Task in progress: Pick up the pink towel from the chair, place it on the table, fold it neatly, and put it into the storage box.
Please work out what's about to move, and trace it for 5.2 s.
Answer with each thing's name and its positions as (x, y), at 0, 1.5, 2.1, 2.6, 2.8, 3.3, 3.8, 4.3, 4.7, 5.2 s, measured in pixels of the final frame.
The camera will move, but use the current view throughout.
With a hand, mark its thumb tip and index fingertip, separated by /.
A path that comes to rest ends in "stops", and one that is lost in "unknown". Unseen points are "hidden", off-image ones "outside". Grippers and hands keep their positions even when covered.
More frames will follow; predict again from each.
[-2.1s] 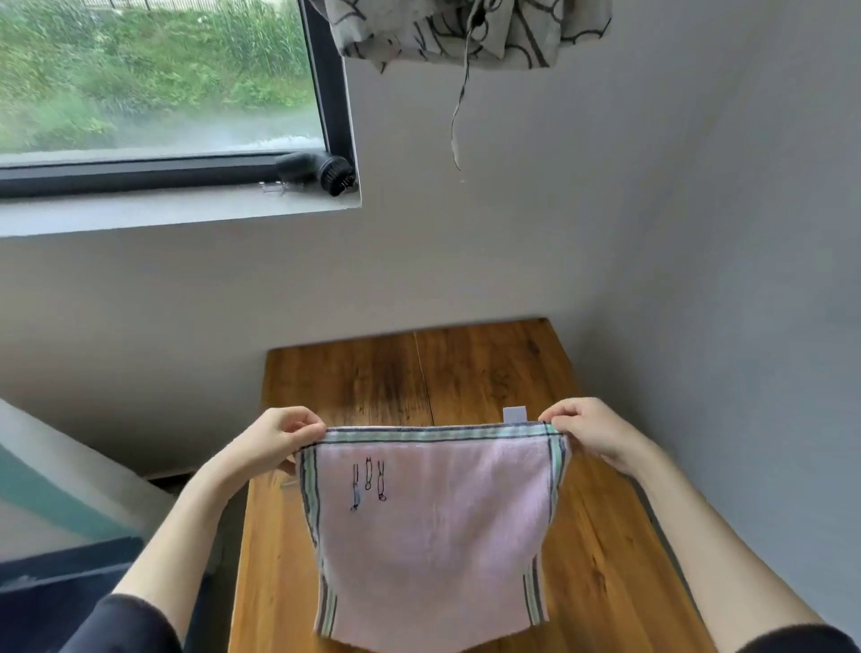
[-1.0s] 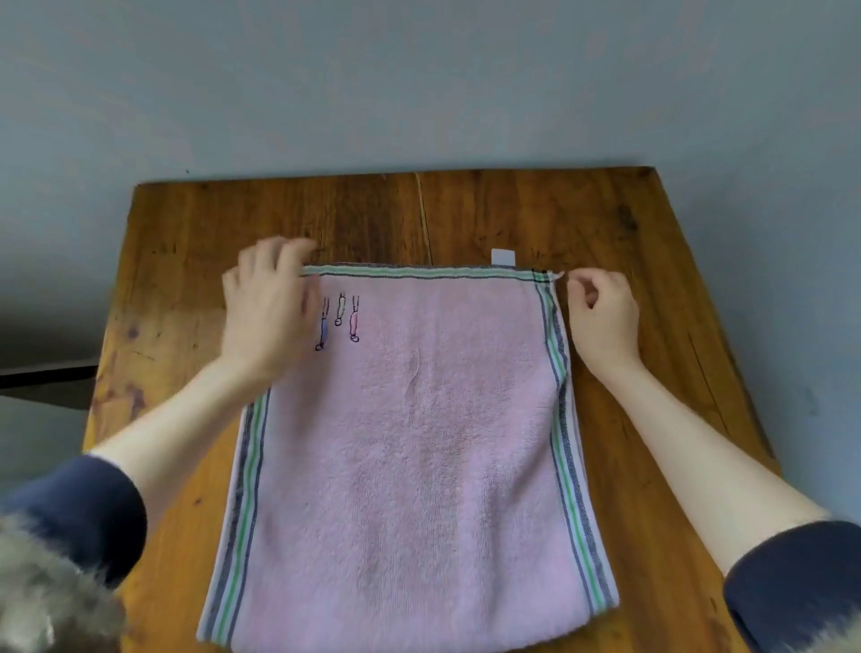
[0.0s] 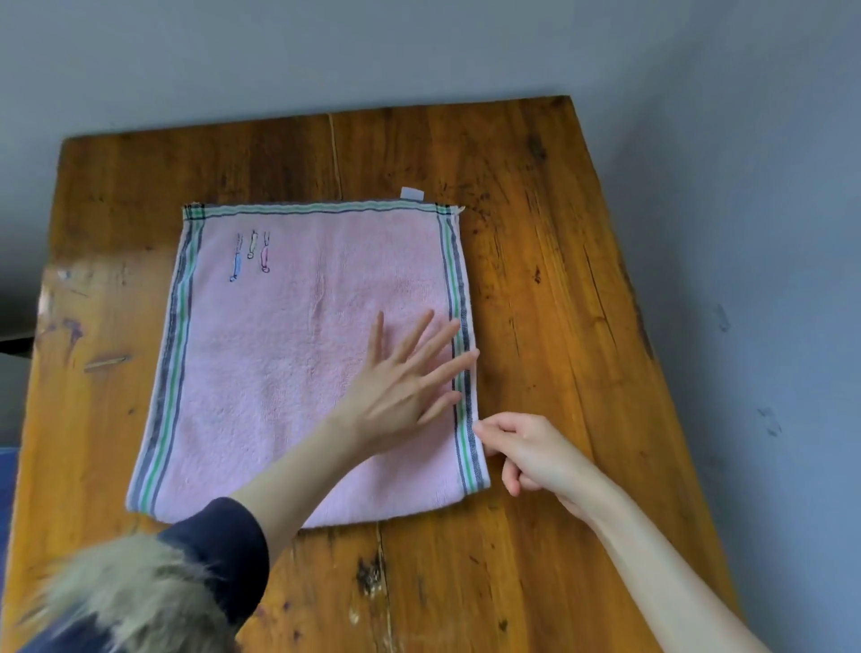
pink towel with striped border: (316, 353) (343, 349) (332, 354) (322, 353) (317, 357) (319, 385) (324, 582) (308, 529) (329, 480) (336, 471)
left hand: (459, 389)/(472, 345) (149, 505)/(144, 505) (164, 507)/(155, 541) (143, 516)/(124, 511) (129, 526)/(142, 515) (108, 578)/(129, 545) outside (42, 518)/(56, 526) (133, 415)/(134, 418) (155, 399)/(153, 406)
right hand: (473, 416)/(463, 430) (393, 484)/(409, 423) (485, 477)/(506, 478) (495, 479)/(498, 472) (495, 492)/(477, 475) (507, 510)/(496, 491) outside (523, 457)/(513, 459) (498, 381)/(493, 390) (497, 371)/(494, 378)

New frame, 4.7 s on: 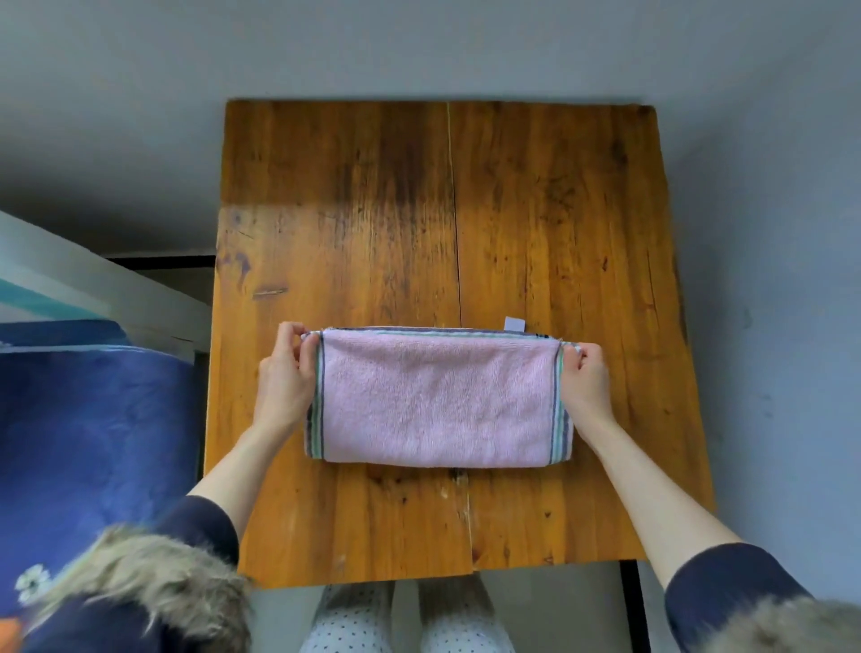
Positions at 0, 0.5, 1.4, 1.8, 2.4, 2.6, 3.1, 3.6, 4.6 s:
pink towel with striped border: (439, 399) (440, 394) (439, 391) (439, 391) (448, 391) (426, 389) (399, 390) (449, 395) (465, 398)
left hand: (316, 334)/(313, 337) (320, 325)/(315, 330) (429, 383)/(429, 348) (342, 372)/(341, 345) (327, 392)/(322, 391) (304, 380)/(299, 379) (293, 354)/(294, 341) (465, 384)/(464, 364) (458, 400)/(467, 370)
right hand: (570, 344)/(563, 350) (568, 337)/(564, 342) (466, 377)/(473, 344) (497, 374)/(514, 338) (408, 414)/(426, 366) (405, 407)/(425, 356) (387, 409)/(403, 356) (506, 436)/(496, 417) (519, 390)/(517, 386)

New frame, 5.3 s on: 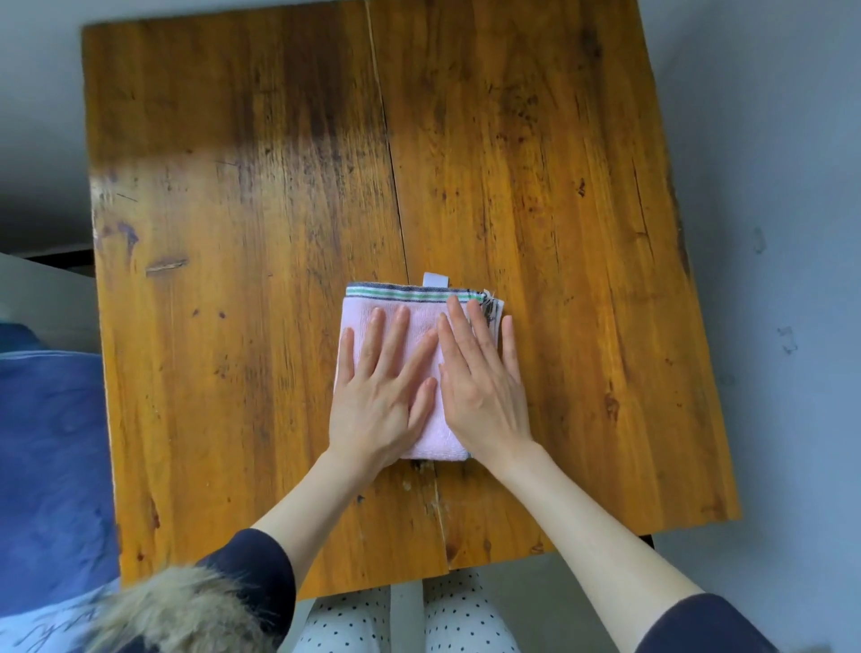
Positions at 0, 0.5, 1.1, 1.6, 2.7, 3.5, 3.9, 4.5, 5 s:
pink towel with striped border: (418, 374) (418, 374) (416, 379) (402, 432) outside outside outside outside outside
left hand: (429, 375)/(426, 326) (424, 379)/(427, 330) (370, 362)/(343, 325) (351, 434)/(319, 414) outside outside outside outside outside
right hand: (448, 360)/(449, 314) (450, 363)/(467, 313) (474, 367)/(483, 366) (442, 390)/(442, 387) outside outside outside outside outside

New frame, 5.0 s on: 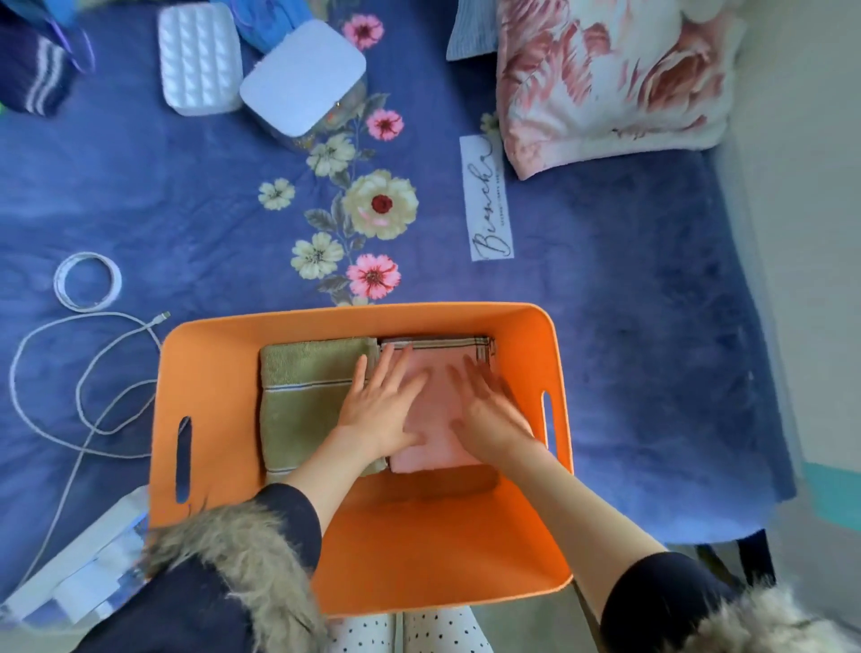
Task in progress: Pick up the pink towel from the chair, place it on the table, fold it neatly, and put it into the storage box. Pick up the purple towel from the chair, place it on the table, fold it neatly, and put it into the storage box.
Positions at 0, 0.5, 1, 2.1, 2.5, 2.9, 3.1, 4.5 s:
left hand: (427, 434)/(428, 362) (529, 457)/(525, 372) outside unknown
right hand: (457, 414)/(450, 358) (625, 477)/(630, 403) outside unknown

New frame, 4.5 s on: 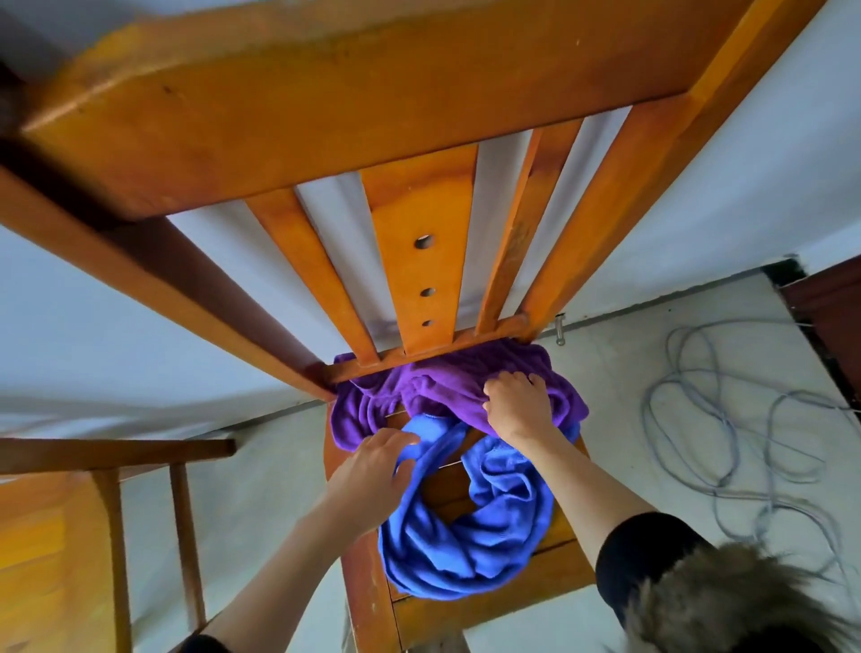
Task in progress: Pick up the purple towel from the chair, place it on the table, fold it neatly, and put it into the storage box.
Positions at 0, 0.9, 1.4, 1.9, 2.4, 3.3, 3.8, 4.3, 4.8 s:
purple towel: (451, 386) (458, 416) (455, 439) (447, 443) (435, 432) hidden hidden hidden hidden
left hand: (407, 452)/(417, 428) (413, 445)/(425, 398) (423, 471)/(422, 434) (411, 451)/(408, 442) (324, 321)/(336, 324) unknown
right hand: (491, 396)/(489, 384) (481, 464)/(482, 461) (482, 493)/(481, 487) (459, 455)/(480, 457) (605, 346)/(682, 407) unknown

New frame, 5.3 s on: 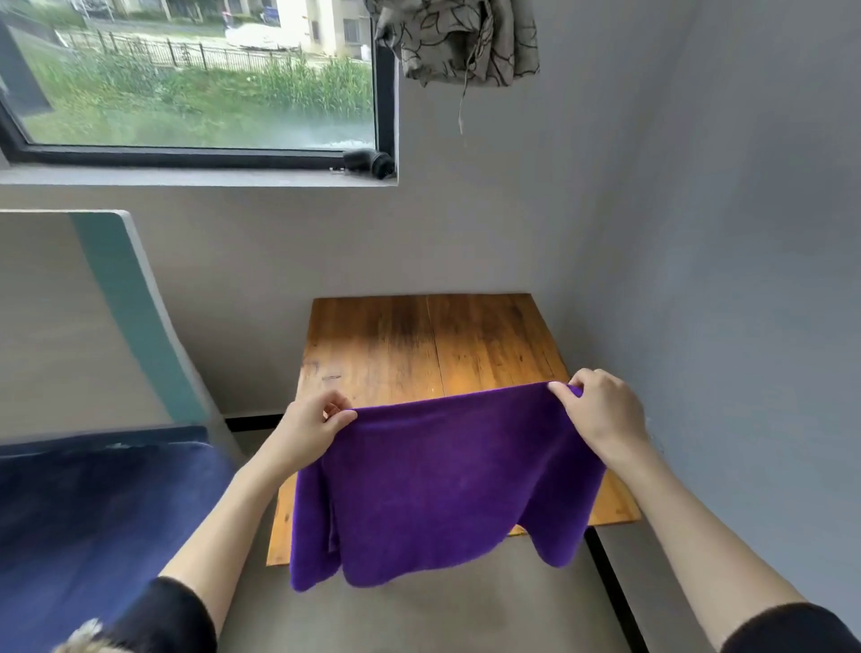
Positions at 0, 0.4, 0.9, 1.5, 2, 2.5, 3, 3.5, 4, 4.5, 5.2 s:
purple towel: (441, 482) (436, 435) (456, 406) (457, 416) (421, 403) (424, 417) (424, 417) (424, 417) (420, 415) (426, 401) (437, 407)
left hand: (350, 411)/(349, 417) (376, 359)/(379, 362) (393, 336)/(398, 337) (377, 423)/(371, 423) (306, 363)/(297, 350) (339, 412)/(336, 365) (366, 414)/(360, 378) (416, 436)/(413, 392) (504, 472)/(506, 425) (505, 450)/(507, 420) (520, 449)/(522, 424)
right hand: (555, 378)/(574, 396) (532, 339)/(539, 345) (503, 328)/(506, 325) (412, 430)/(428, 400) (409, 426)/(427, 400) (394, 443)/(410, 397) (396, 445)/(409, 398) (473, 426)/(484, 408) (567, 445)/(571, 448) (547, 437)/(548, 437) (599, 449)/(600, 451)

